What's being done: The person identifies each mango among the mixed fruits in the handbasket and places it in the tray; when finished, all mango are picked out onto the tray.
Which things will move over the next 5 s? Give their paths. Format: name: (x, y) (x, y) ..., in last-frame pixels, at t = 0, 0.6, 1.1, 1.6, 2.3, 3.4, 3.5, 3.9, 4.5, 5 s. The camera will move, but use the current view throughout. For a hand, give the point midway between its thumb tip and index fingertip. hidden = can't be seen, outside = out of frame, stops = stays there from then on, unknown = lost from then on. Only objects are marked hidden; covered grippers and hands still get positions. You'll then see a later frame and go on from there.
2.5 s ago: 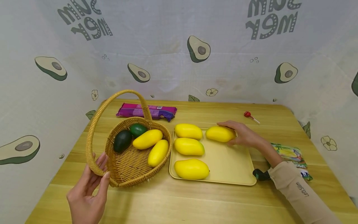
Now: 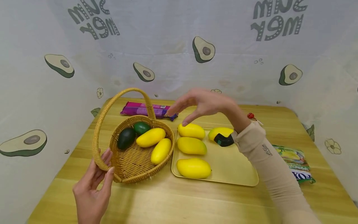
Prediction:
yellow mango: (150, 138) (150, 138) (150, 138) (151, 138) (146, 135) (182, 141) (188, 143) (214, 147) (234, 156) (230, 156)
right hand: (181, 121) (147, 129) (144, 136) (146, 142) (140, 138) (179, 137) (185, 139) (211, 142) (230, 151) (228, 154)

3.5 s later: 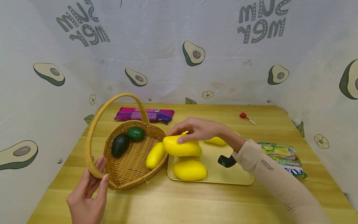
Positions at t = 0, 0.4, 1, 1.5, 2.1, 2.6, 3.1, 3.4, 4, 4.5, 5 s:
yellow mango: (181, 145) (205, 148) (225, 155) (222, 155) (219, 152) stops
yellow mango: (156, 156) (156, 156) (156, 156) (156, 156) (156, 156) (156, 156) (156, 156) (156, 156) (154, 155) (141, 146) (141, 145)
right hand: (178, 141) (204, 143) (223, 150) (221, 154) (219, 152) (222, 152) (220, 151) (218, 149) (164, 165) (150, 147) (143, 142)

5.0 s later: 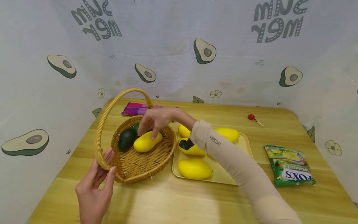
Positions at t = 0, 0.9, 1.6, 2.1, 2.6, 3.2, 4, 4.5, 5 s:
yellow mango: (148, 141) (148, 146) (146, 145) (148, 145) (172, 147) (208, 152) (232, 169) (234, 172) (234, 171)
right hand: (150, 138) (145, 144) (145, 143) (147, 144) (172, 145) (213, 150) (238, 168) (239, 170) (240, 170)

